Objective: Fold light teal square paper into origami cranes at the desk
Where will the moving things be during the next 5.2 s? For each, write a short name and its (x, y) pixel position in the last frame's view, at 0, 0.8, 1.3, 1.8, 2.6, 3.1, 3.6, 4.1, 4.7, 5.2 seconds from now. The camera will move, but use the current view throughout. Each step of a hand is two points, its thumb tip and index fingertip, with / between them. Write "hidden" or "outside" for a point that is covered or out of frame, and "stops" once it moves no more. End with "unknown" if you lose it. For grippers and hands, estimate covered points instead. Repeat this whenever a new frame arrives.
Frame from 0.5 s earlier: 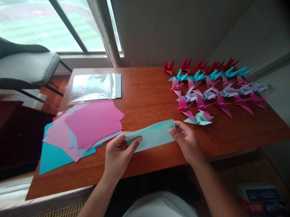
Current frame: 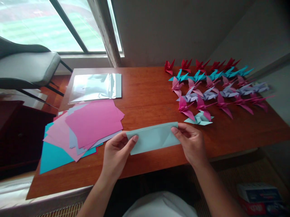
light teal square paper: (154, 137) (154, 140) (154, 143) (154, 143) (155, 143) (155, 143) (148, 134) (149, 123) (147, 122) (146, 123)
left hand: (138, 137)/(136, 140) (134, 138)/(129, 141) (133, 140)/(129, 141) (133, 140)/(129, 143) (135, 139)/(131, 144) (134, 140)/(131, 143) (131, 130)/(128, 128) (130, 119)/(131, 120) (131, 119)/(133, 114) (140, 119)/(142, 122)
right hand: (171, 130)/(171, 128) (172, 130)/(174, 129) (171, 131)/(172, 130) (172, 131)/(172, 131) (173, 131)/(175, 130) (172, 130)/(174, 130) (167, 125)/(168, 124) (163, 113)/(162, 115) (160, 114)/(161, 111) (152, 116)/(156, 115)

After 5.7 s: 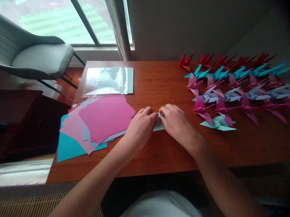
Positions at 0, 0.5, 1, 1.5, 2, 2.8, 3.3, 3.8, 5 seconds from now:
left hand: (154, 119)/(157, 120) (158, 126)/(159, 122) (157, 126)/(159, 122) (158, 123)/(159, 122) (158, 127)/(159, 122) (158, 128)/(159, 121) (149, 131)/(154, 121) (159, 148)/(162, 132) (152, 153)/(146, 132)
right hand: (162, 114)/(160, 116) (162, 125)/(159, 118) (159, 121)/(160, 118) (162, 119)/(162, 117) (167, 124)/(164, 118) (175, 132)/(165, 126) (171, 137)/(162, 128) (166, 142)/(159, 131) (175, 132)/(176, 120)

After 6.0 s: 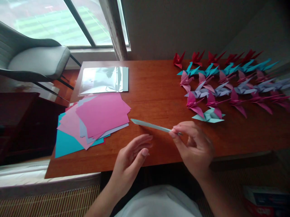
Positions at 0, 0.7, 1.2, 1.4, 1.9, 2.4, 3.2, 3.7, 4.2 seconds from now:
light teal square paper: (154, 126) (155, 134) (161, 154) (160, 143) (161, 138) (162, 143) (164, 150) (154, 131) (156, 132)
left hand: (146, 149)/(150, 138) (156, 142)/(155, 145) (164, 157)/(153, 160) (167, 160)/(153, 163) (144, 138)/(133, 149) (145, 138)/(145, 140) (142, 147)/(146, 136) (141, 134)/(141, 135) (146, 134)/(145, 133)
right hand: (173, 133)/(173, 131) (158, 157)/(162, 127) (165, 142)/(157, 134) (162, 150)/(153, 139) (176, 131)/(169, 130) (177, 132)/(170, 129) (182, 133)/(175, 134) (179, 127)/(170, 137) (173, 123)/(172, 125)

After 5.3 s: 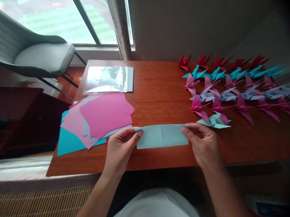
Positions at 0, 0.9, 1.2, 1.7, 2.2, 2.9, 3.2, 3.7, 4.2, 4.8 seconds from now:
left hand: (144, 132)/(140, 131) (143, 131)/(140, 130) (143, 131)/(140, 131) (143, 131)/(140, 131) (141, 132)/(139, 130) (143, 131)/(140, 131) (145, 129)/(141, 129) (144, 129)/(141, 129) (143, 127)/(143, 128) (142, 125)/(142, 122)
right hand: (181, 129)/(185, 127) (182, 129)/(185, 127) (182, 129)/(185, 128) (182, 129)/(185, 128) (181, 129)/(184, 128) (181, 128)/(183, 127) (181, 127)/(183, 126) (181, 127)/(182, 127) (177, 123)/(177, 125) (174, 123)/(176, 122)

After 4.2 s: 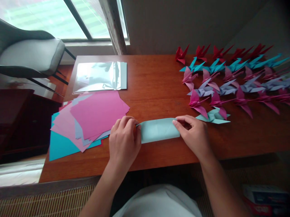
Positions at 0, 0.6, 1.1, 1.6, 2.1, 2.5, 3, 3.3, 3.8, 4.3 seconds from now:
left hand: (139, 126)/(139, 127) (138, 125)/(138, 121) (152, 125)/(152, 126) (153, 129)/(159, 125) (159, 136)/(161, 128) (159, 137)/(161, 126) (154, 139)/(159, 126) (155, 138)/(159, 127) (133, 149)/(143, 133) (173, 170)/(162, 140)
right hand: (175, 121)/(174, 123) (172, 120)/(174, 119) (162, 121)/(165, 122) (162, 124)/(158, 125) (161, 132)/(158, 126) (160, 132)/(158, 126) (187, 133)/(179, 122) (164, 134)/(159, 127) (164, 134)/(160, 126) (167, 152)/(161, 138)

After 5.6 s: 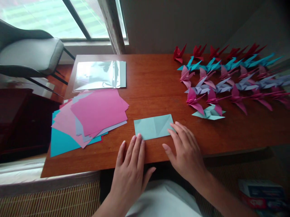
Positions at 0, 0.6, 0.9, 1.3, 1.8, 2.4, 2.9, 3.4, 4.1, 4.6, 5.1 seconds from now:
light teal square paper: (154, 127) (155, 128) (156, 128) (159, 125) (150, 138) (151, 143) (159, 136) (160, 139) (158, 137) (158, 138) (156, 133)
left hand: (153, 165)/(145, 141) (152, 163)/(145, 141) (149, 162)/(145, 141) (145, 170)/(146, 150) (145, 134)/(146, 122) (156, 142)/(157, 134) (149, 136)/(154, 130) (143, 132)/(147, 126) (153, 138)/(156, 140) (153, 140)/(159, 142) (143, 136)/(147, 134)
right hand: (165, 144)/(167, 130) (165, 143)/(171, 122) (168, 132)/(173, 115) (175, 131)/(175, 128) (166, 153)/(160, 152) (157, 149)/(158, 125) (175, 135)/(166, 124) (172, 132)/(166, 129) (164, 139)/(163, 139) (163, 141)/(161, 141) (177, 137)/(166, 131)

